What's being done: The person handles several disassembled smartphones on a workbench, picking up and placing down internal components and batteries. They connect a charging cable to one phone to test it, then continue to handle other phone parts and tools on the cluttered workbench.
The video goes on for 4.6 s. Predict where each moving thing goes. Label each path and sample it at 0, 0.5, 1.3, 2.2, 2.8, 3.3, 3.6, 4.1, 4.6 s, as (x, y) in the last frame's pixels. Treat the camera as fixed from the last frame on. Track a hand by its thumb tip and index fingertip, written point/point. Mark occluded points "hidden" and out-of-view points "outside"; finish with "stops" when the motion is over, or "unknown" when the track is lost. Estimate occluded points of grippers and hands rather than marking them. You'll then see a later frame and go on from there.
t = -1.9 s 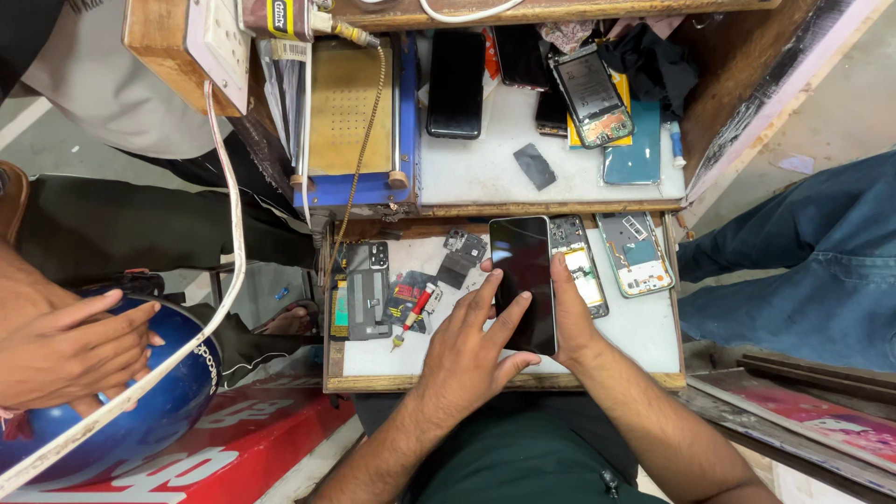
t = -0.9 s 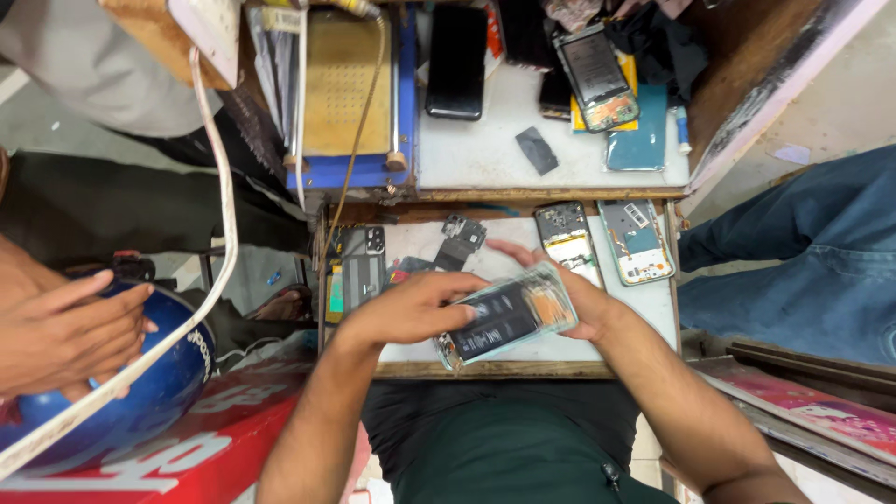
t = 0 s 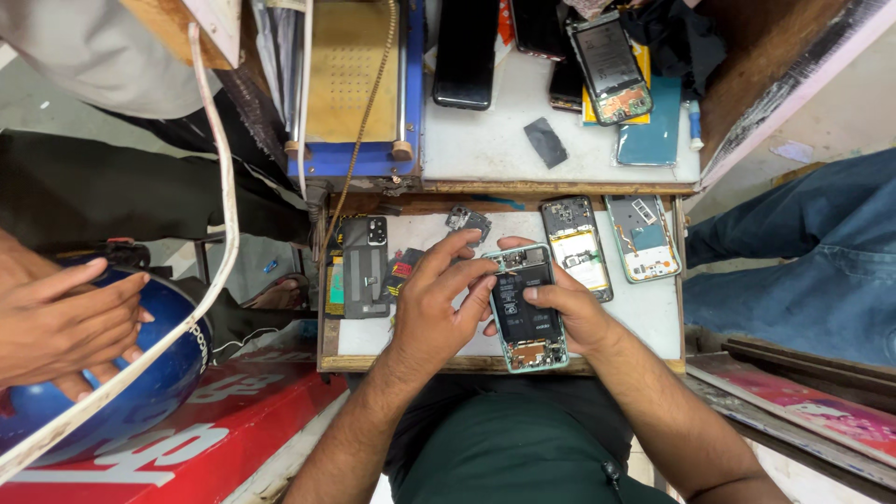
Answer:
mint-edged smartphone with open back: (528, 308) (532, 319) (532, 322) (523, 320) (521, 321) (527, 328) (530, 335) (524, 342) (531, 344)
left hand: (492, 282)/(491, 263) (498, 295)/(493, 278) (498, 304)/(501, 289) (491, 295)/(483, 269) (495, 293)/(492, 275) (500, 296)/(502, 278) (497, 308)/(500, 284) (486, 312)/(487, 291) (493, 320)/(500, 291)
right hand: (532, 294)/(501, 242) (533, 278)/(513, 259) (528, 289)/(519, 265) (511, 309)/(506, 266) (510, 310)/(510, 275) (519, 317)/(519, 277) (527, 320)/(520, 284) (512, 342)/(509, 297) (527, 322)/(521, 293)

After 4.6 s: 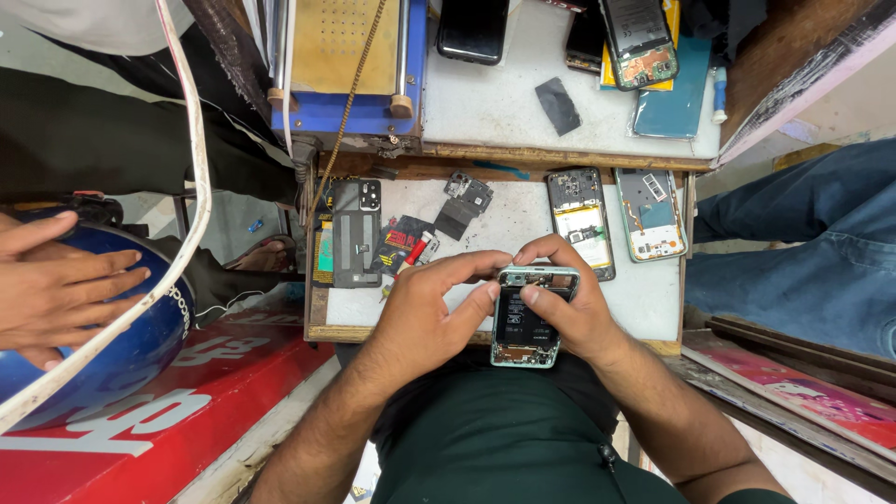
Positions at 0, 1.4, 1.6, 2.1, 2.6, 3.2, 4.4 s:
mint-edged smartphone with open back: (532, 316) (537, 309) (541, 311) (543, 313) (545, 317) (521, 362) (516, 369)
left hand: (495, 290)/(503, 260) (517, 267)/(512, 251) (523, 262)/(515, 246) (523, 279)/(530, 260) (528, 283)/(527, 262) (502, 314)/(502, 299) (487, 326)/(494, 307)
right hand: (529, 293)/(523, 263) (521, 296)/(531, 254) (528, 294)/(536, 253) (537, 300)/(543, 262) (536, 303)/(541, 264) (518, 340)/(512, 293) (509, 346)/(506, 314)

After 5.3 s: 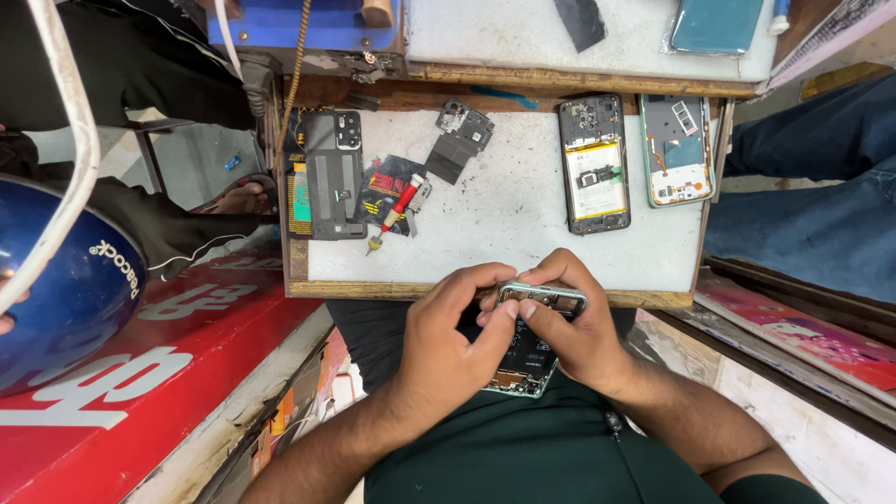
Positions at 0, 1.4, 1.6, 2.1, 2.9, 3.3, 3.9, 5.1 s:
left hand: (512, 306)/(510, 273) (503, 307)/(503, 284) (504, 309)/(502, 288) (506, 308)/(501, 292) (458, 273)/(460, 249) (496, 284)/(502, 261) (506, 289)/(508, 266) (497, 289)/(506, 277)
right hand: (526, 307)/(528, 288) (521, 320)/(523, 292) (517, 320)/(519, 293) (516, 325)/(521, 296) (530, 286)/(517, 253) (530, 287)/(526, 264) (532, 294)/(531, 272) (528, 314)/(523, 279)

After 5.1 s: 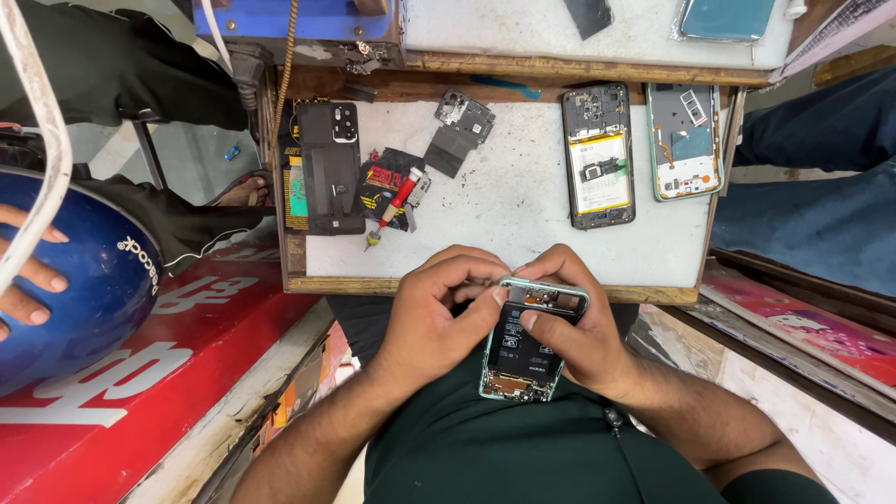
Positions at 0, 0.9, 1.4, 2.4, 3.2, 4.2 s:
mint-edged smartphone with open back: (531, 339) (531, 343) (534, 332) (507, 254) (476, 195) (534, 202)
left hand: (499, 293)/(508, 280) (524, 295)/(522, 260) (522, 270)/(516, 232) (483, 263)/(487, 233) (477, 263)/(428, 168) (311, 140)/(273, 115)
right hand: (531, 318)/(526, 282) (528, 326)/(526, 277) (541, 291)/(531, 245) (515, 238)/(500, 188) (472, 236)/(464, 174) (596, 183)/(511, 166)

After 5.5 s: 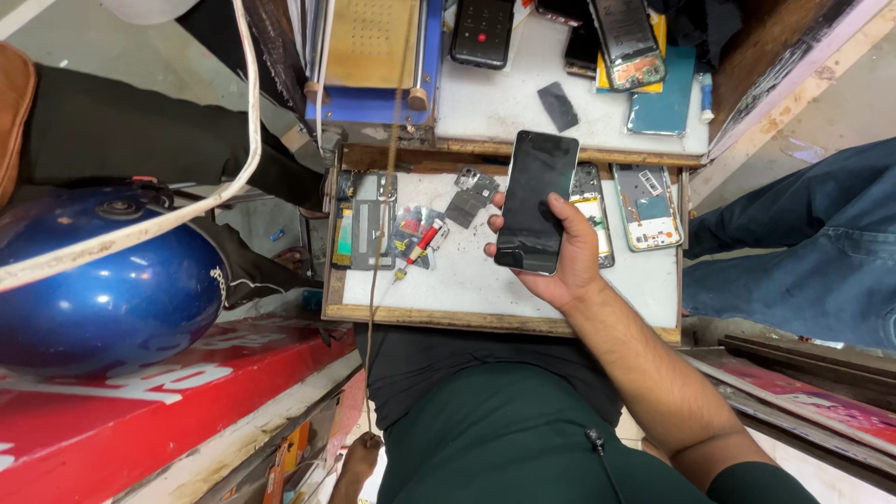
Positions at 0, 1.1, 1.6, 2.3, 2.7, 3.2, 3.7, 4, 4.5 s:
mint-edged smartphone with open back: (536, 202) (520, 208) (519, 202) (511, 217) (524, 241) (522, 235) (517, 230) (515, 226) (513, 222)
gold braided charging cable: (378, 259) (354, 282) (351, 276) (351, 276) (370, 220) stops
small red screwdriver: (420, 248) (420, 248) (420, 248) (420, 248) (423, 240) (427, 192) (431, 175) stops
left hand: (389, 416)/(388, 424) (495, 315)/(472, 324) (490, 310)/(468, 318) (499, 323)/(472, 325) (421, 253)/(406, 248) (432, 195)/(417, 194) (471, 265)/(470, 259) (471, 260)/(470, 256) (470, 256)/(469, 252)
right hand: (557, 193)/(510, 189) (555, 187)/(500, 186) (556, 185)/(499, 181) (557, 206)/(483, 211) (565, 230)/(504, 222) (561, 220)/(503, 215) (558, 212)/(498, 210) (555, 209)/(495, 208) (555, 203)/(496, 204)

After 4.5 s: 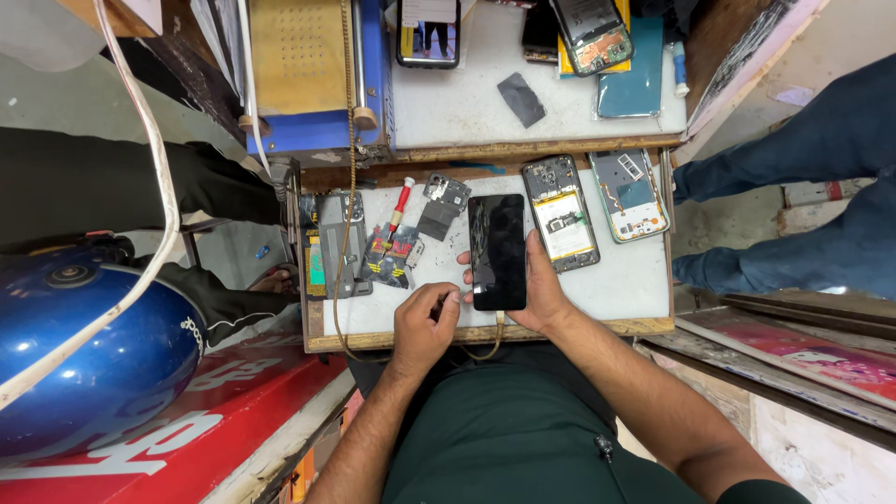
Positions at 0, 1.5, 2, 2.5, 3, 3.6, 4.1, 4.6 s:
mint-edged smartphone with open back: (497, 252) (503, 245) (507, 246) (503, 249) (504, 252) (395, 248) (356, 256) (384, 286)
gold braided charging cable: (337, 277) (337, 277) (317, 253) (335, 280) (335, 280) (353, 264) (320, 240) (319, 248)
left hand: (455, 294)/(454, 289) (459, 284)/(458, 279) (361, 256)/(351, 240) (406, 258)/(397, 246) (519, 302)/(473, 241) (415, 286)/(362, 236) (371, 294)/(325, 243) (362, 323)/(360, 261)
right hand: (539, 229)/(476, 233) (540, 222)/(481, 226) (542, 223)/(483, 229) (539, 226)/(479, 231) (534, 241)/(486, 235) (539, 247)/(494, 220) (530, 254)/(486, 226) (481, 276)/(461, 249)

